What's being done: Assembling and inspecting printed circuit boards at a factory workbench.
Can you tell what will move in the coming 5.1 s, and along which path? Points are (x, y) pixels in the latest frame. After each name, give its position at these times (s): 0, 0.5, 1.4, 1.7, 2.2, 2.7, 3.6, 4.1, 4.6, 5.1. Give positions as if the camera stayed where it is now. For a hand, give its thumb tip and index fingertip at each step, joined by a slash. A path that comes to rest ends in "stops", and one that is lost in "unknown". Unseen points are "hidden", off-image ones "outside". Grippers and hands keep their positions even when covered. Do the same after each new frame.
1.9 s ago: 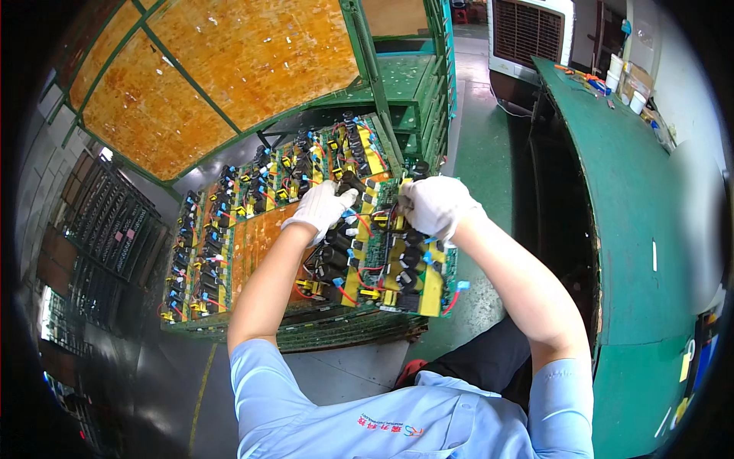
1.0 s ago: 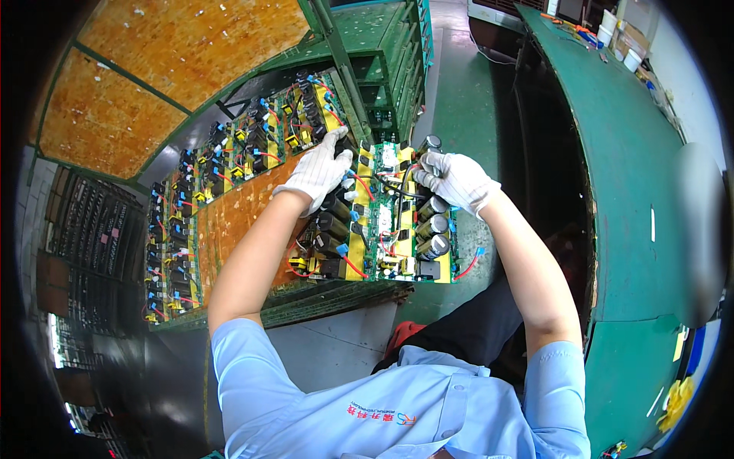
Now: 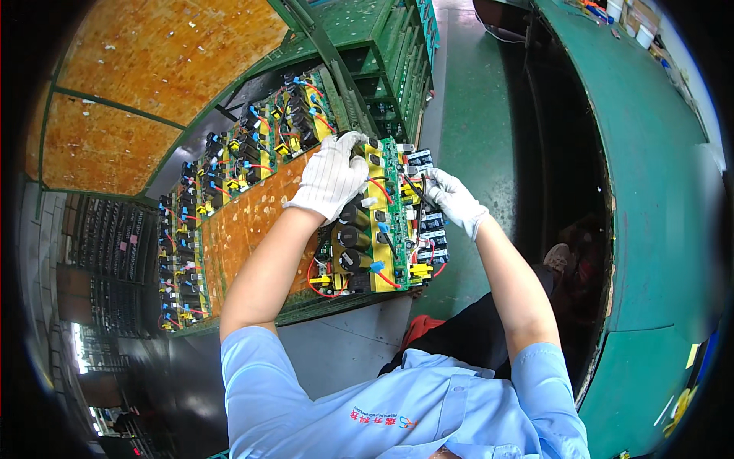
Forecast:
green circuit board with capacitors: (422, 216) (414, 221) (467, 254) (498, 250) (627, 350) (621, 384) (614, 379) (608, 365) (612, 364) (614, 365)
double circuit board with yellow tape: (361, 224) (360, 223) (338, 219) (342, 221) hidden hidden hidden hidden hidden hidden
white utility blade: hidden hidden hidden hidden hidden hidden (583, 453) (576, 433) (584, 415) (585, 413)
left hand: (353, 160)/(357, 140) (351, 160)/(361, 141) (332, 155)/(330, 144) (342, 142)/(334, 128) (440, 110)/(427, 69) (634, 373)/(644, 356) (628, 400)/(634, 389) (636, 379)/(631, 357) (632, 387)/(634, 364) (634, 386)/(632, 365)
right hand: (421, 189)/(413, 179) (415, 191)/(410, 183) (475, 233)/(472, 229) (514, 234)/(511, 228) (650, 340)/(652, 336) (643, 385)/(649, 383) (582, 451)/(590, 447) (572, 432)/(580, 435) (575, 422)/(585, 420) (577, 421)/(585, 420)

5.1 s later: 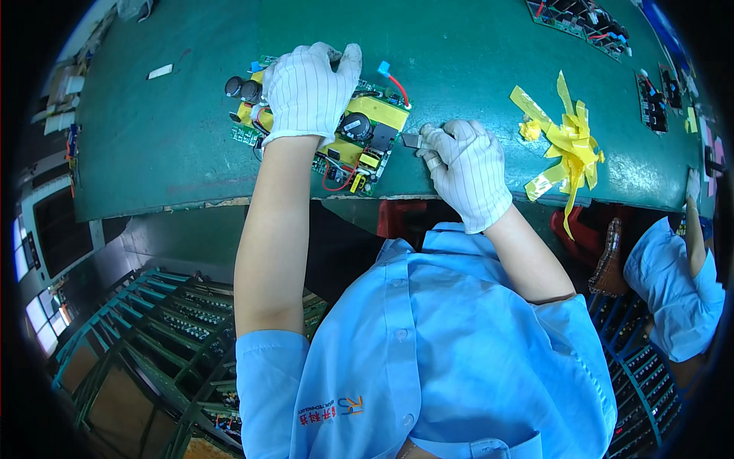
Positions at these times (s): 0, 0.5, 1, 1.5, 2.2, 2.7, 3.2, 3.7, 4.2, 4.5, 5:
green circuit board with capacitors: (321, 124) (321, 123) (320, 122) (317, 122) (308, 122) (321, 125) (325, 124) (323, 123) (322, 121) (313, 128) (305, 136)
white utility blade: (415, 142) (415, 143) (414, 130) (396, 110) (378, 93) (363, 114) (283, 75) (317, 109) (414, 72) hidden hidden
long yellow tape strip: (378, 112) (378, 112) (378, 112) (378, 112) (378, 112) (378, 112) (262, 101) (302, 89) (282, 108) (287, 118) (226, 112)
left hand: (354, 49)/(327, 64) (358, 52)/(324, 61) (356, 50)/(331, 66) (351, 50)/(330, 68) (344, 89)/(330, 76) (292, 79)/(287, 62) (286, 80)/(264, 55) (297, 95)/(288, 67) (278, 79)/(274, 65) (292, 92)/(282, 78) (221, 86)/(232, 76)
right hand: (431, 151)/(428, 135) (430, 152)/(428, 138) (422, 139)/(423, 122) (415, 124)/(394, 113) (390, 105)/(371, 104) (365, 121)/(358, 128) (288, 89)/(282, 92) (330, 126)/(315, 126) (445, 99)/(409, 75) (387, 125)/(381, 93) (379, 128)/(374, 92)

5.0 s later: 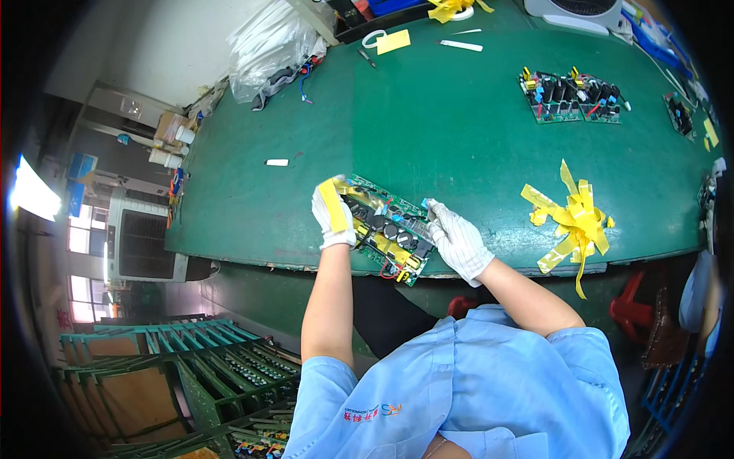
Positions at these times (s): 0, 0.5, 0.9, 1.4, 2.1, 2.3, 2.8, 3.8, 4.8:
green circuit board with capacitors: (385, 229) (379, 231) (378, 231) (393, 234) (383, 229) (383, 229) (395, 234) (382, 220) (372, 209)
white utility blade: hidden hidden hidden hidden hidden hidden (471, 285) (467, 178) hidden
long yellow tape strip: (334, 204) (299, 170) (309, 166) (324, 140) (577, 205) hidden hidden hidden hidden
left hand: (331, 186)/(338, 181) (307, 181)/(320, 175) (315, 181)/(332, 186) (362, 136)/(372, 124) (584, 247)/(586, 219) (582, 280)/(596, 252) (382, 198)/(378, 189) (411, 266)/(418, 230) (322, 236)/(289, 198)
right hand: (434, 227)/(431, 202) (417, 236)/(426, 204) (394, 244)/(398, 215) (393, 257)/(401, 221) (437, 287)/(434, 267) (445, 291)/(448, 266) (463, 298)/(466, 280) (460, 202)/(470, 161) (391, 211)/(394, 198)

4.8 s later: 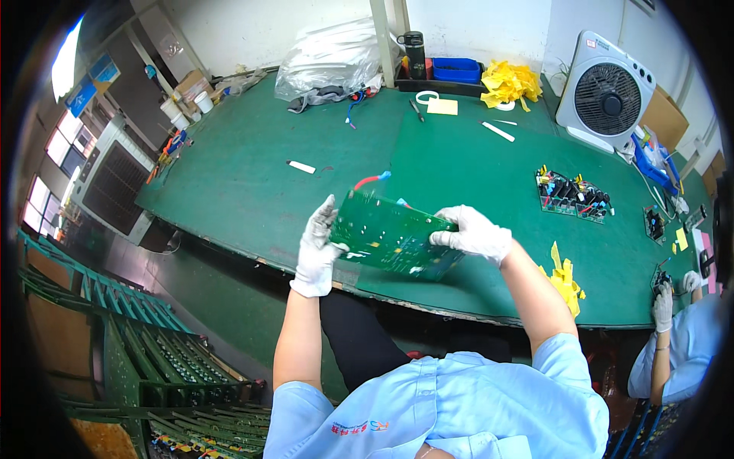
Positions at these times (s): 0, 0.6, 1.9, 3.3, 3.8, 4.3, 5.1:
green circuit board with capacitors: (396, 238) (433, 235) (433, 235) (426, 259) (431, 262) (432, 278) (434, 288)
white utility blade: hidden hidden hidden (490, 249) (487, 241) (477, 260) (460, 298)
left hand: (348, 246)/(329, 199) (420, 222)/(414, 215) (424, 209)/(410, 218) (360, 238)/(352, 230) (423, 251)/(421, 235) (429, 285)/(445, 281) (465, 256)/(462, 248)
right hand: (430, 240)/(430, 231) (439, 227)/(448, 210) (431, 209)/(443, 215) (404, 316)/(408, 287) (488, 257)/(498, 237) (485, 266)/(485, 257) (463, 308)/(467, 302)

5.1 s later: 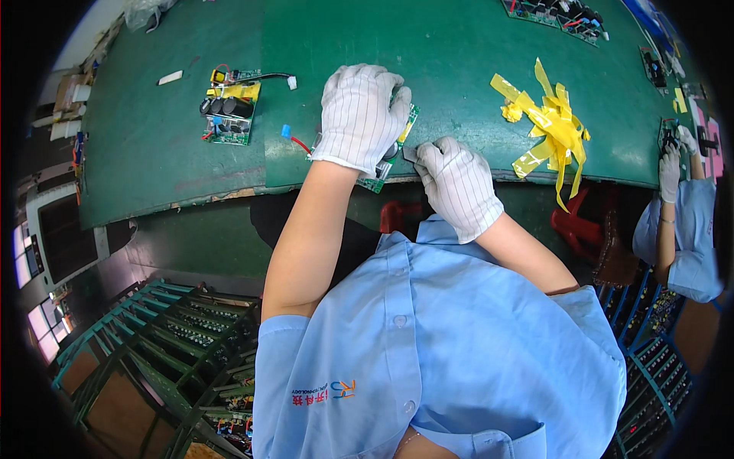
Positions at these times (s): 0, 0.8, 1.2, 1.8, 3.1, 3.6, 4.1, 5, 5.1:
green circuit board with capacitors: (376, 143) (376, 145) (376, 142) (374, 141) (372, 134) (375, 128) (379, 131) (375, 135) (372, 136)
white utility blade: (413, 155) (412, 151) (403, 133) (400, 128) hidden hidden hidden hidden hidden
short yellow tape strip: (406, 130) (406, 130) hidden hidden (374, 114) (375, 110) (496, 66) (585, 175) (584, 167)
left hand: (403, 93)/(395, 82) (403, 92)/(395, 84) (399, 81)/(393, 81) (394, 74)/(391, 78) (302, 77)/(336, 48) (294, 77)/(332, 51) (291, 90)/(327, 52) (383, 157)/(380, 112) (387, 163)/(390, 123)
right hand: (423, 166)/(424, 157) (426, 163)/(423, 150) (429, 162)/(407, 130) (421, 152)/(406, 131) (416, 143)/(393, 120) (405, 150)/(384, 123) (534, 122)/(515, 79) (583, 206)/(596, 166) (577, 206)/(589, 158)

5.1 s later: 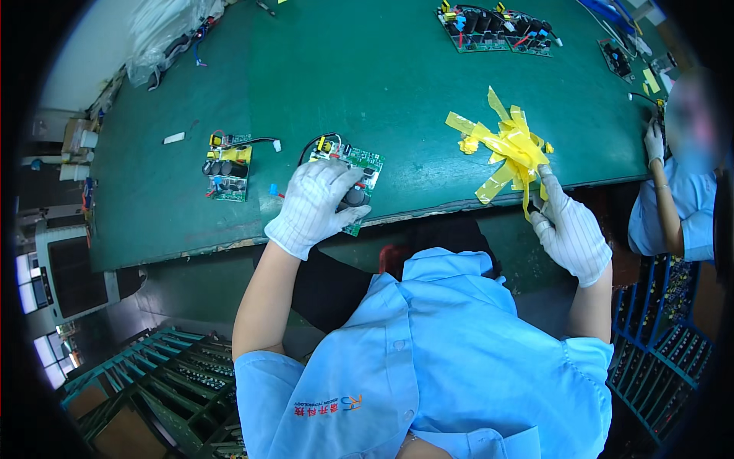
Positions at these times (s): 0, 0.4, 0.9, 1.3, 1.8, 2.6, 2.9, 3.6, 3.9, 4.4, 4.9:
green circuit board with capacitors: (344, 186) (338, 184) (343, 181) (332, 166) (346, 188) (347, 190) (349, 191) (347, 196) (349, 196) (343, 200) (342, 199)
white utility blade: hidden (488, 201) (460, 208) (441, 186) (370, 169) (368, 175) (368, 168) (421, 158) (443, 154) (349, 164) (348, 162)
tiny yellow tape piece: hidden hidden hidden hidden (359, 166) (358, 165) (399, 156) (478, 143) hidden hidden hidden
left hand: (361, 208)/(359, 173) (347, 219)/(301, 168) (353, 225)/(350, 179) (332, 160)/(319, 143) (299, 160)/(333, 143) (303, 176)/(334, 156) (304, 175)/(336, 154) (304, 178)/(331, 160) (301, 175)/(331, 156) stops
right hand: (543, 217)/(547, 168) (491, 212)/(495, 186) (462, 221)/(464, 198) (443, 198)/(443, 175) (378, 182)/(371, 162) (377, 187)/(367, 173) (383, 184)/(364, 160) (485, 168)/(481, 144) (446, 164)/(445, 145) (360, 173)/(355, 162) (359, 172)/(356, 166)

